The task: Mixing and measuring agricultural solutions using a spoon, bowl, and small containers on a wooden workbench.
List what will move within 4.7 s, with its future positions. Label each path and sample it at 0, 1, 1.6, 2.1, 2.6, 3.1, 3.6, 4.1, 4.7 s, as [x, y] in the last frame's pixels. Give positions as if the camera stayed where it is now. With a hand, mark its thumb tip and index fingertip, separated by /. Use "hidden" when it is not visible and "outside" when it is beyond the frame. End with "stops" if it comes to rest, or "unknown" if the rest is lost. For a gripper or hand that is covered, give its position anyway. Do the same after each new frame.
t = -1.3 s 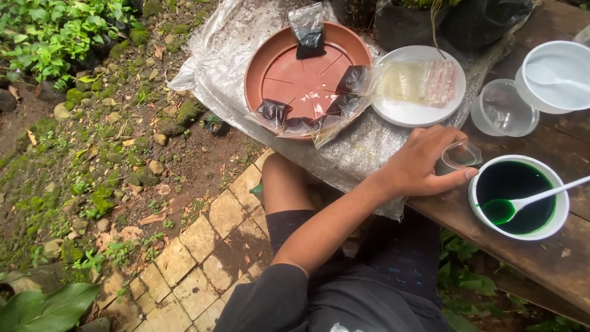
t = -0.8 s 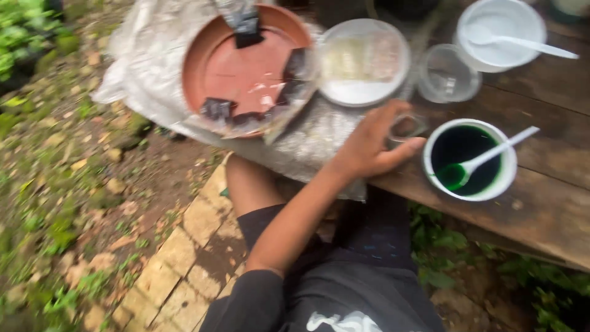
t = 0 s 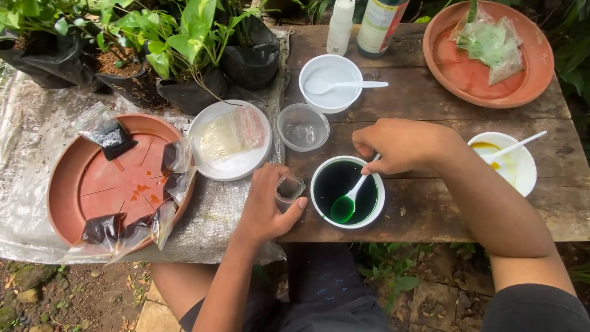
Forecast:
white plastic spoon with green-stained scoop: [356, 188] [356, 184] [358, 179] [363, 165] [336, 160] [316, 176] [378, 161] [344, 180] [344, 180]
right hand: [365, 172]/[368, 158] [363, 167]/[372, 169] [371, 163]/[381, 169] [383, 145]/[390, 151] [366, 145]/[368, 145] [339, 169]/[349, 166] [404, 145]/[409, 150] [400, 197]/[404, 190] [312, 278]/[297, 243]

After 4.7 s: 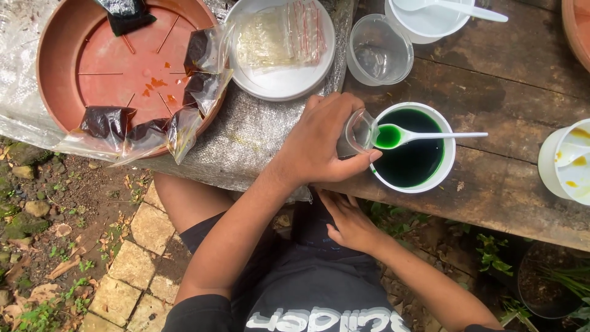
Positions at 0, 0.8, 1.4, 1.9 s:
white plastic spoon with green-stained scoop: [428, 136] [428, 136] [437, 125] [430, 113]
right hand: [326, 225]/[320, 188] [460, 121]/[474, 103] [458, 126]/[460, 117] [461, 97]/[444, 97]

